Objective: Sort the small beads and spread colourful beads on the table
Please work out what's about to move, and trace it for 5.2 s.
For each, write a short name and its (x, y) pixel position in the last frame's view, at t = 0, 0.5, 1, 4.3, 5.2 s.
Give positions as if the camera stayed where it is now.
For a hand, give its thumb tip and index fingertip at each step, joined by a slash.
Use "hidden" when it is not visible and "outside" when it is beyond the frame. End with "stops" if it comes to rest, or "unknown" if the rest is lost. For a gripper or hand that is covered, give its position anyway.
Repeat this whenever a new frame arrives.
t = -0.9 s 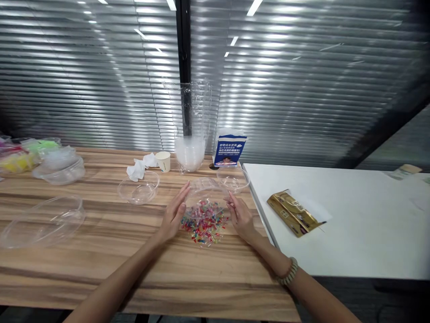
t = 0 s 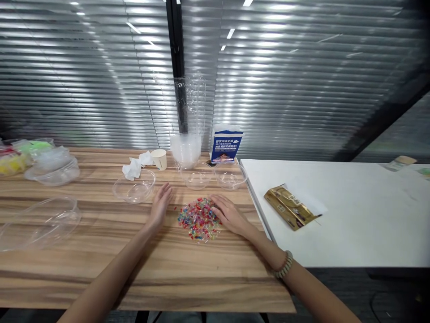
clear plastic bowl: (198, 176) (198, 176) (198, 176) (185, 168) (185, 166)
left hand: (170, 189)/(170, 183) (196, 216)/(200, 199) (192, 231)/(201, 211) (182, 179)/(185, 181) (211, 189)/(212, 181)
right hand: (213, 209)/(208, 197) (208, 223)/(202, 203) (208, 224)/(200, 207) (261, 188)/(262, 165) (245, 181)/(242, 172)

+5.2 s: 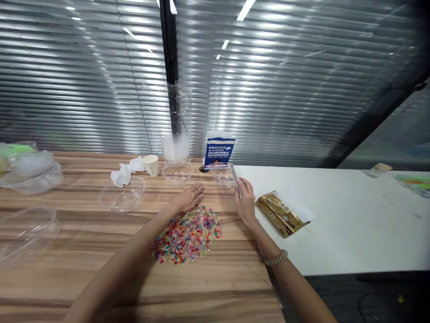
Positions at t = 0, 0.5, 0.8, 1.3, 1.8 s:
left hand: (203, 196)/(205, 188) (176, 214)/(186, 210) (163, 211)/(165, 198) (150, 229)/(158, 215) (182, 235)/(183, 213)
right hand: (237, 188)/(234, 179) (204, 214)/(201, 203) (203, 205)/(197, 202) (197, 215)/(193, 204) (198, 233)/(193, 214)

